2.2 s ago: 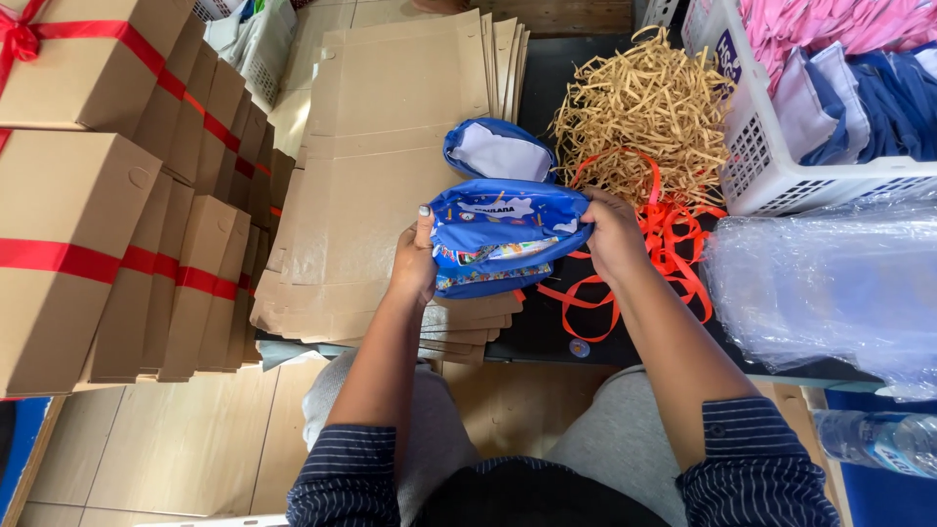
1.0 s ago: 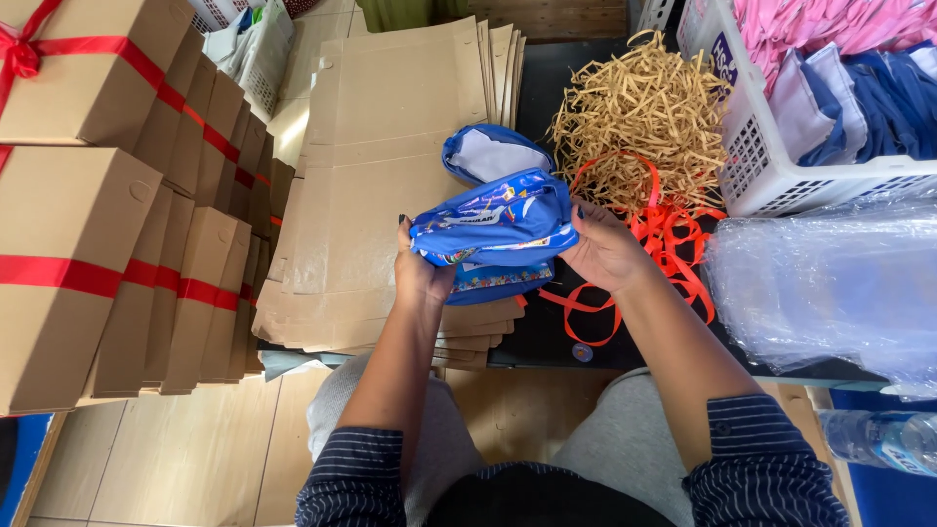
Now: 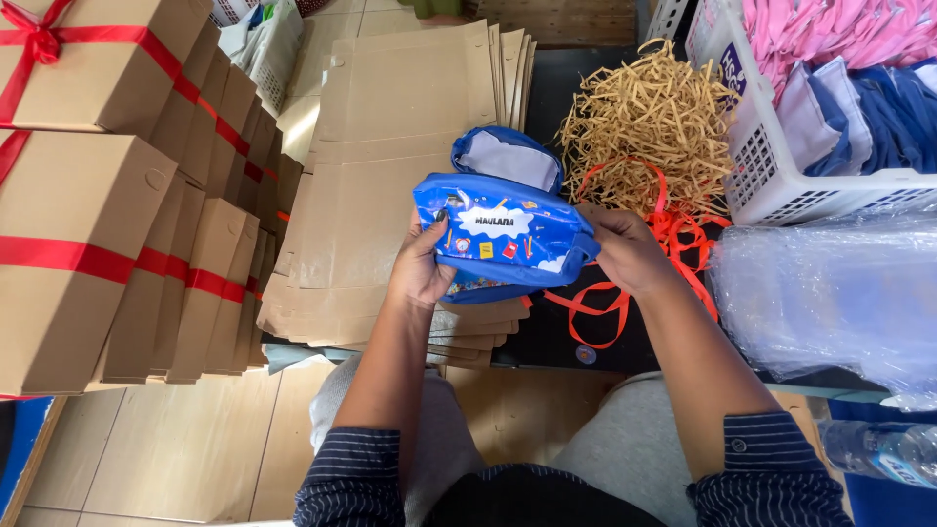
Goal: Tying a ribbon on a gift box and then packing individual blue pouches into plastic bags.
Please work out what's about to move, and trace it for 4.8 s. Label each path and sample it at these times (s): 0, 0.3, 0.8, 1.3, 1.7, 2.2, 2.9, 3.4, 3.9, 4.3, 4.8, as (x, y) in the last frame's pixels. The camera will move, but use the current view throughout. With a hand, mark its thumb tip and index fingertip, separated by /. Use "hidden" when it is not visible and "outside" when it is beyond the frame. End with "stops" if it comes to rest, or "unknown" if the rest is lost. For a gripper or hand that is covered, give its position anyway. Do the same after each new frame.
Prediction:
blue printed pouch labeled Maulana: (502, 230) (509, 196) (506, 201) (533, 214) (512, 264) (518, 289) (525, 297) (523, 288) (519, 283) (518, 278) (520, 298)
left hand: (443, 221)/(437, 199) (467, 237)/(509, 242) (495, 231)/(502, 233) (503, 240)/(493, 253) (495, 232)/(487, 226) (513, 258)/(495, 241) (513, 248)/(503, 263) (496, 236)/(501, 244) (499, 235)/(505, 221) (500, 230)/(493, 223) (510, 239)/(513, 238)
right hand: (577, 222)/(586, 250) (555, 226)/(561, 245) (525, 258)/(550, 270) (537, 250)/(544, 227) (539, 291)/(537, 262) (538, 239)/(544, 228) (557, 230)/(549, 224) (559, 216)/(552, 224) (558, 215)/(552, 223) (563, 207)/(559, 219) (545, 222)/(530, 220)

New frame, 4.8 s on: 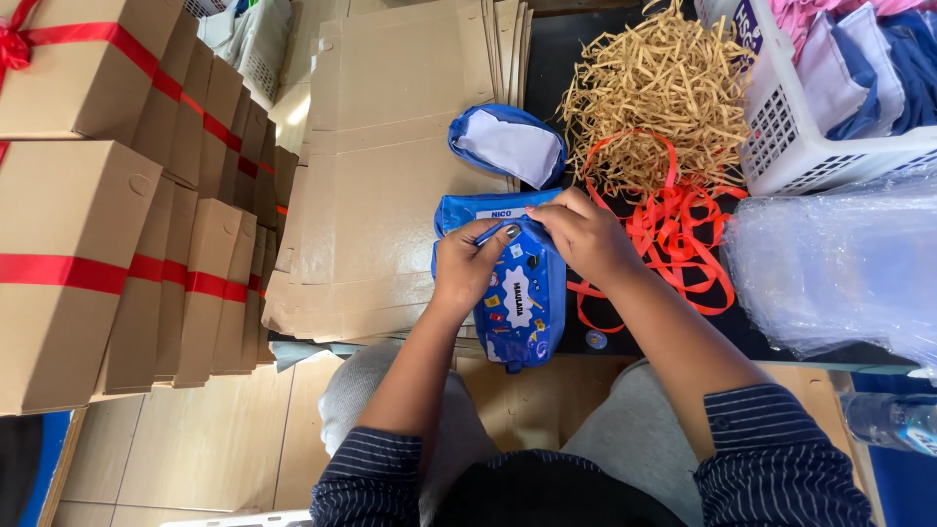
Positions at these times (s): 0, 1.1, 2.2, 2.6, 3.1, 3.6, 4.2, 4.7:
blue printed pouch labeled Maulana: (520, 293) (467, 205) (456, 229) (453, 237) (432, 235) (407, 241) stops
blue printed pouch labeled Firja: (508, 145) (508, 145) (508, 145) (508, 145) (508, 145) (502, 132) (506, 237) (501, 235)
left hand: (508, 231)/(511, 230) (395, 218)/(408, 215) (473, 299)/(484, 226) (469, 303)/(485, 231) (491, 262)/(462, 199) (453, 241)/(430, 207) (456, 214)/(479, 209) (474, 222)/(481, 237)
right hand: (544, 212)/(527, 211) (549, 212)/(540, 204) (500, 280)/(492, 236) (500, 282)/(493, 241) (527, 197)/(537, 147) (521, 153)/(514, 148) (542, 237)/(531, 229) (500, 243)/(506, 190)

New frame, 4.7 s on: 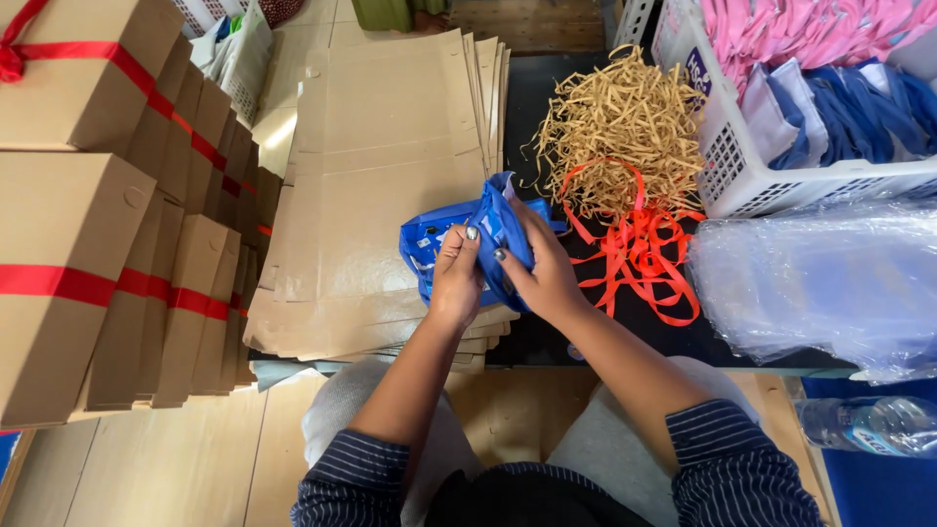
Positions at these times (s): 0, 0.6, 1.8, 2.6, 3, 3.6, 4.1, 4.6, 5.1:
blue printed pouch labeled Firja: (501, 242) (523, 270) (509, 233) (503, 231) (515, 230) (507, 229) (535, 227) (545, 228) (541, 241)
left hand: (473, 230)/(479, 245) (464, 225)/(476, 231) (431, 241)/(451, 231) (429, 212)/(442, 214) (450, 219)/(459, 224) (417, 211)/(436, 221) (464, 238)/(474, 229) (484, 276)/(488, 234) (492, 310)/(494, 253)
right hand: (500, 248)/(507, 199) (558, 230)/(542, 233) (560, 214)/(532, 214) (538, 226)/(534, 233) (581, 206)/(547, 205) (590, 209)/(554, 207) (617, 189)/(582, 190) (627, 178)/(596, 186) (614, 193)/(596, 197)

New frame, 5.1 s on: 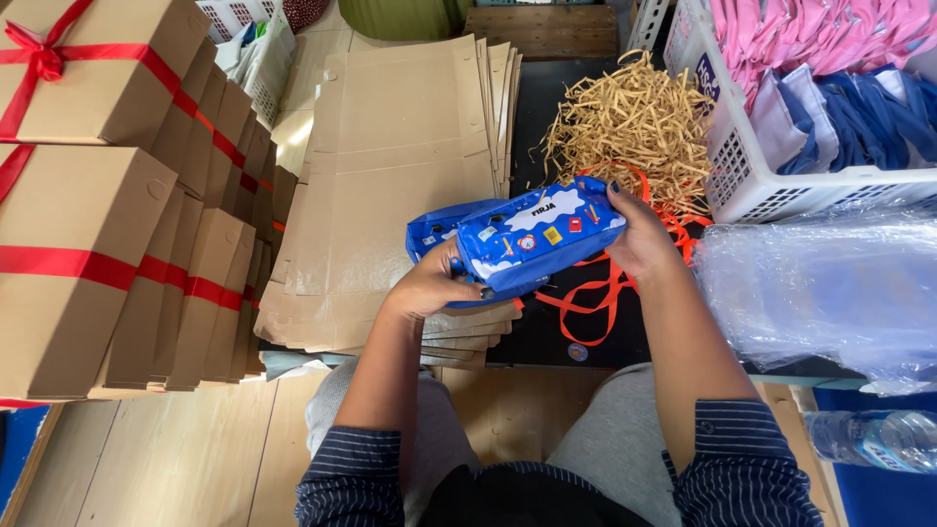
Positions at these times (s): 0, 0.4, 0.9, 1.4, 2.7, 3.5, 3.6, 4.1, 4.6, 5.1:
blue printed pouch labeled Firja: (540, 234) (522, 189) (482, 225) (495, 215) (510, 215) (505, 217) (511, 224) (495, 273) (507, 278) (506, 315)
left hand: (491, 300)/(494, 245) (454, 221)/(478, 229) (439, 228)/(466, 230) (464, 238)/(487, 239) (481, 235)/(487, 231) (513, 250)/(476, 219) (519, 263)/(474, 218) (482, 236)/(468, 231) (481, 240)/(487, 225) (505, 255)/(513, 240)
right hand: (615, 189)/(598, 193) (577, 207)/(572, 210) (515, 251)/(533, 284) (516, 264)/(532, 274) (542, 224)/(541, 230) (556, 220)/(559, 214) (533, 235)/(545, 221) (506, 281)/(513, 252) (531, 247)/(528, 216) (534, 273)/(522, 241)

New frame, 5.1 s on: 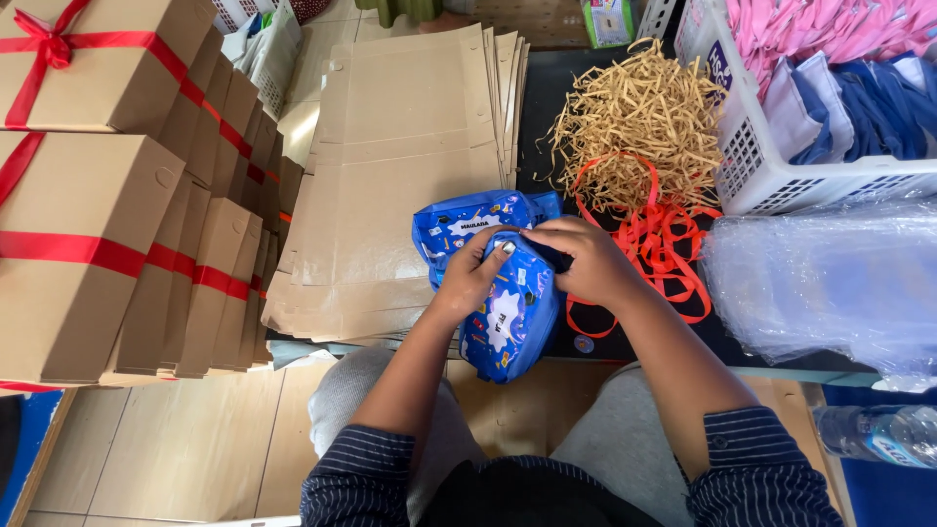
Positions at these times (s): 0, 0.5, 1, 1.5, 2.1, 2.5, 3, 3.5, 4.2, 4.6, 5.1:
blue printed pouch labeled Firja: (508, 307) (500, 297) (434, 237) (460, 229) (483, 199) (492, 214) stops
clear plastic bag: hidden hidden hidden hidden hidden hidden hidden hidden (640, 218) (498, 212) (365, 200)
left hand: (507, 247)/(516, 232) (503, 238)/(504, 239) (366, 207)/(375, 214) (400, 211)/(406, 208) (445, 207)/(409, 202) (466, 243)/(439, 206) (507, 240)/(496, 200) (528, 279)/(516, 228) (560, 267)/(558, 234) (493, 264)/(482, 223) (420, 278)/(388, 242)
right hand: (536, 265)/(524, 233) (548, 235)/(543, 237) (519, 270)/(525, 282) (501, 262)/(510, 229) (554, 193)/(590, 175) (522, 259)/(513, 220) (623, 228)/(627, 189) (759, 232)/(831, 200) (644, 262)/(622, 223) (541, 274)/(563, 181) (451, 318)/(430, 240)

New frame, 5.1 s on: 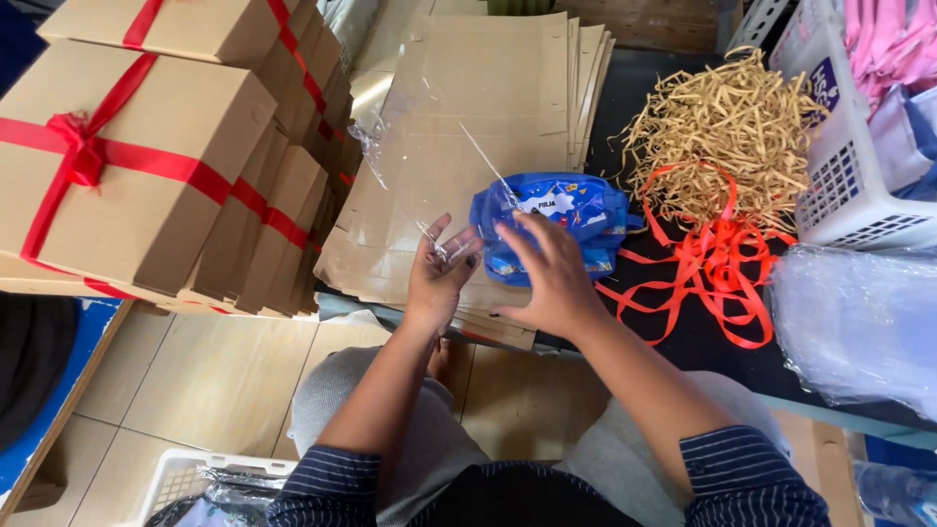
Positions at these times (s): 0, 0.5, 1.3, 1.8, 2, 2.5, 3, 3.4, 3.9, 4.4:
blue printed pouch labeled Firja: (549, 209) (549, 209) (562, 232) (583, 259) (584, 264) (586, 265) (578, 252) (558, 256) (546, 253) (555, 265)
clear plastic bag: (432, 173) (455, 194) (436, 224) (441, 221) (464, 218) (488, 190) (464, 215) (465, 213) (475, 206) (502, 202)
left hand: (474, 260)/(447, 219) (492, 252)/(493, 248) (472, 231)/(459, 238) (486, 228)/(474, 231) (491, 227)/(482, 224) (507, 224)/(493, 206) (510, 233)/(485, 202) (510, 236)/(482, 196) (508, 237)/(465, 199) (536, 254)/(522, 192)
right hand: (499, 305)/(496, 222) (527, 236)/(517, 227) (560, 238)/(598, 206) (590, 241)/(601, 241) (594, 243)/(597, 238) (599, 243)/(600, 232) (587, 236)/(594, 227) (575, 243)/(578, 235) (560, 237)/(562, 228) (595, 229)/(590, 224)

